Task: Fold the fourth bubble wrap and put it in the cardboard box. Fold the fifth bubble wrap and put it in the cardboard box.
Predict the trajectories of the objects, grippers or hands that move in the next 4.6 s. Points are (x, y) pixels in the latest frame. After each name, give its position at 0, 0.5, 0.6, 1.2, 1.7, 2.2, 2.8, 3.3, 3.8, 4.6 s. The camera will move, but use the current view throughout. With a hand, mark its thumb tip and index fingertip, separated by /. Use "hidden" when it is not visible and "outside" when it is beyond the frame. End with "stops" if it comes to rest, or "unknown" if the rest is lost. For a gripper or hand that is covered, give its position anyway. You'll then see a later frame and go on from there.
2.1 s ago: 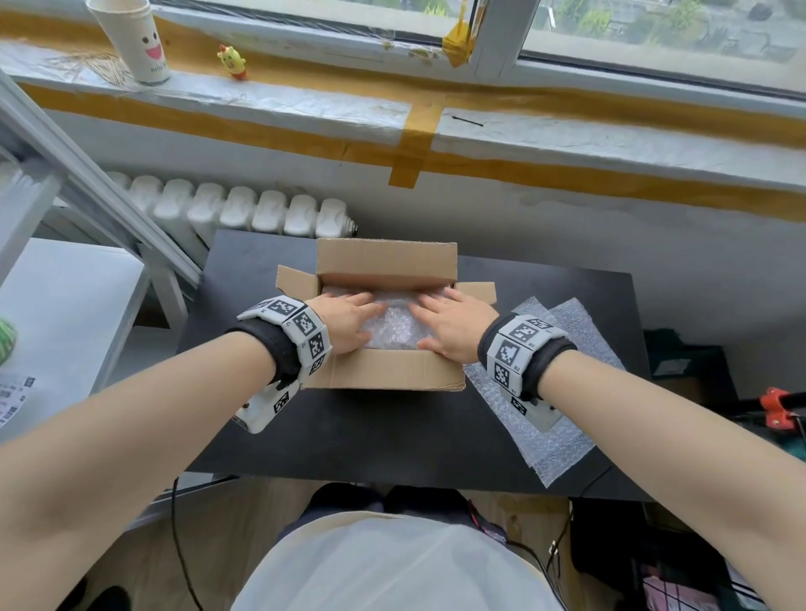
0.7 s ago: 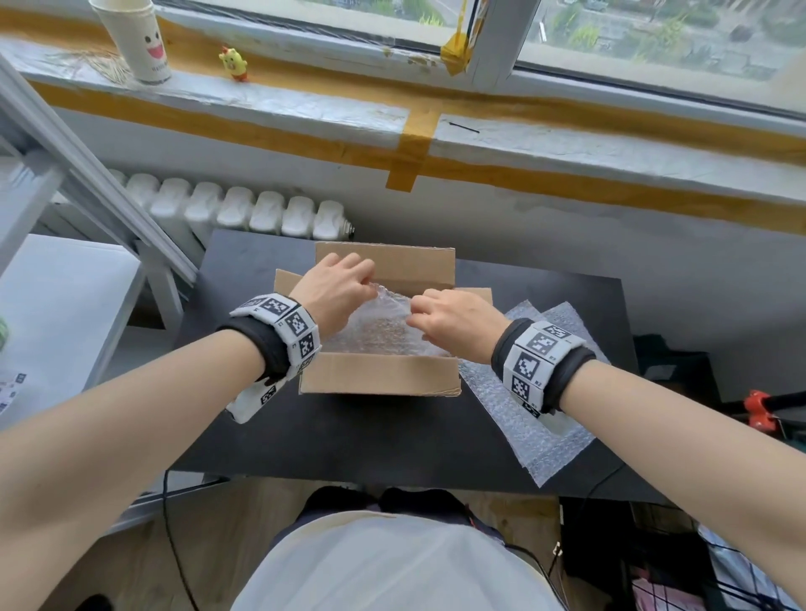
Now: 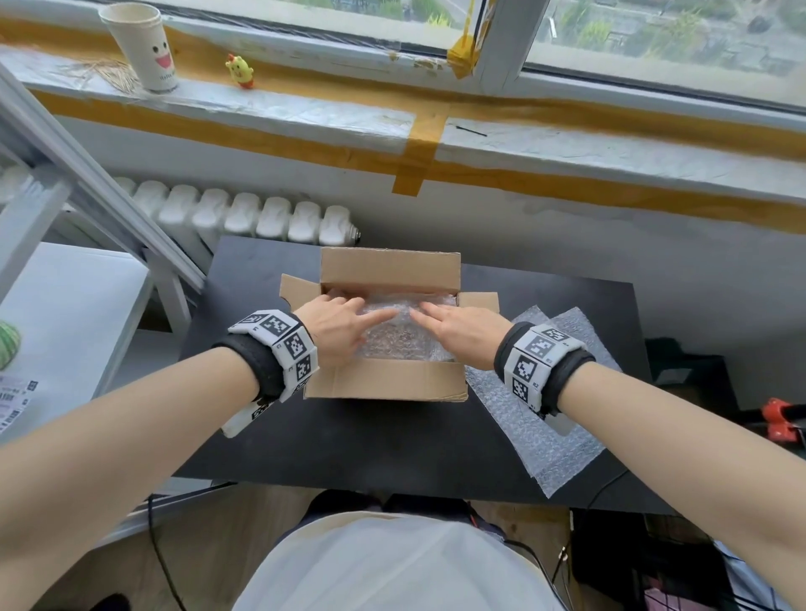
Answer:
clear bubble wrap sheet: (538, 404) (538, 404) (538, 404) (538, 404) (538, 404) (538, 404) (538, 404) (535, 394) (563, 395) (515, 228)
left hand: (369, 330)/(399, 301) (378, 337)/(391, 302) (382, 340)/(390, 304) (364, 337)/(387, 303) (348, 331)/(381, 300) (460, 334)/(469, 315) (539, 407)/(533, 387) (524, 424)/(514, 399) (505, 423)/(528, 407) (431, 259)/(463, 251)
right hand: (450, 324)/(411, 300) (424, 341)/(408, 306) (416, 343)/(402, 306) (415, 343)/(396, 303) (439, 350)/(411, 310) (500, 344)/(494, 303) (584, 406)/(564, 371) (571, 406)/(549, 368) (591, 378)/(590, 380) (580, 262)/(571, 254)

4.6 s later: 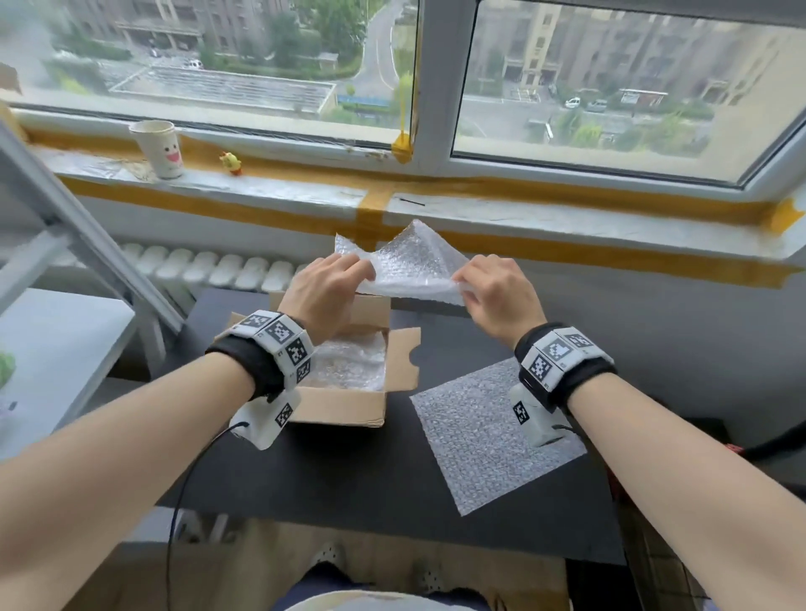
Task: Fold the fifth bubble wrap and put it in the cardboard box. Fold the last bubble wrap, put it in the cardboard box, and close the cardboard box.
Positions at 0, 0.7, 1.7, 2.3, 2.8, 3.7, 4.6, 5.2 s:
clear bubble wrap sheet: (408, 265) (309, 337) (317, 345) (322, 358) (321, 356) (322, 362) (327, 360) (341, 365)
left hand: (342, 290)/(366, 283) (255, 374)/(260, 381) (275, 330)/(287, 295) (273, 380)/(284, 383) (299, 392)/(299, 380) (285, 364)/(320, 337) (272, 363)/(299, 342) (337, 334)/(350, 323)
right hand: (473, 294)/(463, 287) (379, 388)/(363, 387) (360, 334)/(356, 295) (386, 396)/(381, 403) (348, 393)/(364, 399) (359, 383)/(348, 340) (375, 380)/(364, 340) (378, 365)/(386, 331)

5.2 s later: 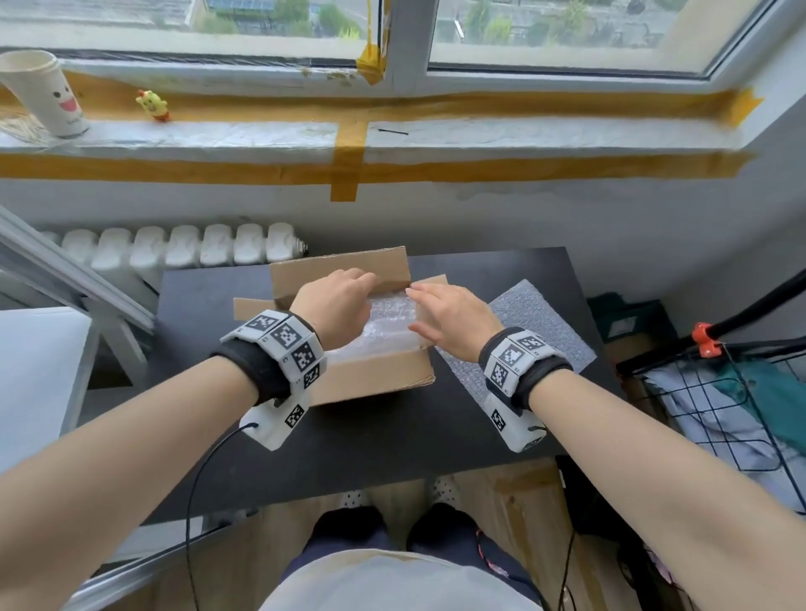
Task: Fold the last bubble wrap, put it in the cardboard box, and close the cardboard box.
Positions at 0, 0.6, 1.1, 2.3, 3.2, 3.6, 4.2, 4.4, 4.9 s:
clear bubble wrap sheet: (519, 350) (519, 350) (519, 350) (492, 240) (362, 299) (352, 313) (339, 295) stops
left hand: (365, 299)/(372, 284) (515, 347)/(518, 328) (515, 387)/(497, 351) (477, 266)/(485, 255) (351, 348)/(360, 313) (345, 335)/(354, 321) (351, 357)/(351, 330) (354, 383)/(346, 363) (314, 336)/(318, 330)
right hand: (412, 322)/(409, 285) (548, 341)/(535, 311) (544, 365)/(528, 326) (539, 210)/(531, 206) (387, 286)/(425, 228) (387, 308)/(406, 271) (387, 341)/(383, 331) (375, 358)/(373, 341) (385, 332)/(379, 325)

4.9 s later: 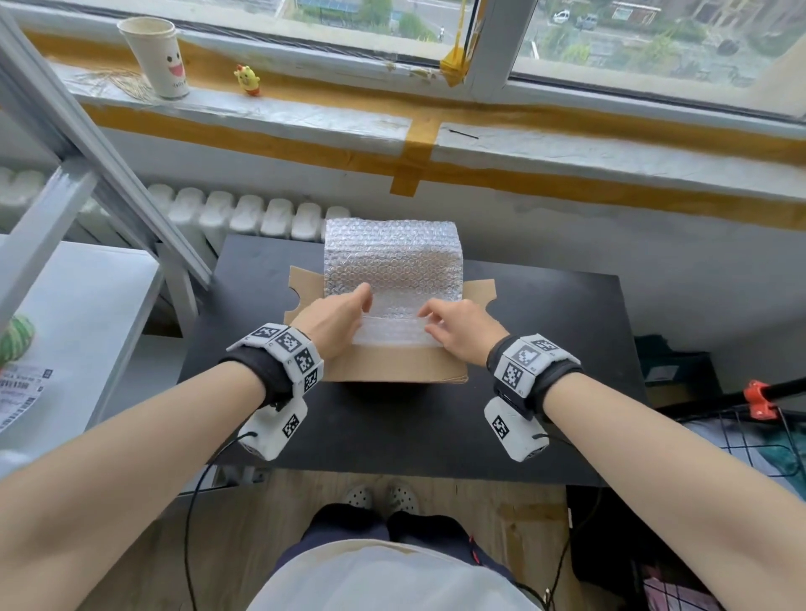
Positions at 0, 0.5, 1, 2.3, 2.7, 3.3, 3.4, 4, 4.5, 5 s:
clear bubble wrap sheet: (393, 281) (392, 279) (396, 282) (401, 300) (398, 312) stops
left hand: (359, 315)/(363, 310) (366, 359)/(363, 350) (406, 354)/(392, 341) (344, 298)/(373, 251) (348, 328)/(362, 304) (364, 326)/(398, 291) (359, 324)/(402, 295) (341, 326)/(378, 290) (335, 312)/(340, 304) (337, 318)/(344, 304)
right hand: (427, 323)/(422, 317) (441, 339)/(431, 334) (413, 348)/(435, 360) (459, 287)/(439, 288) (465, 317)/(439, 315) (419, 325)/(413, 293) (418, 324)/(410, 292) (436, 338)/(420, 295) (450, 324)/(447, 300) (446, 338)/(447, 310)

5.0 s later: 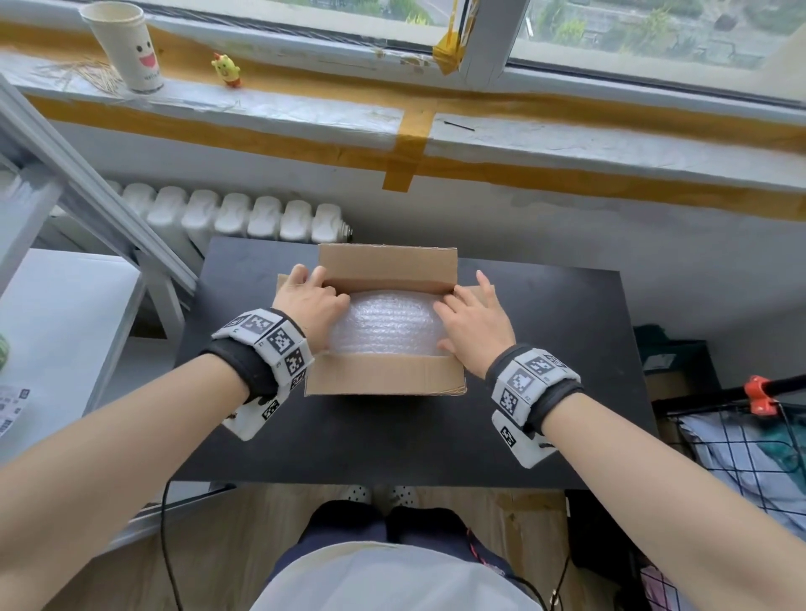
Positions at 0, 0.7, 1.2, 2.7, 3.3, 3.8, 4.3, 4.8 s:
left hand: (329, 327)/(337, 313) (387, 365)/(394, 343) (331, 340)/(318, 293) (339, 323)/(344, 274) (341, 323)/(324, 233) (346, 325)/(353, 249) (366, 330)/(372, 293) (378, 340)/(374, 296)
right hand: (444, 345)/(445, 316) (403, 367)/(391, 333) (441, 342)/(446, 295) (432, 333)/(446, 287) (425, 333)/(455, 244) (422, 335)/(429, 243) (402, 338)/(394, 301) (379, 353)/(382, 301)

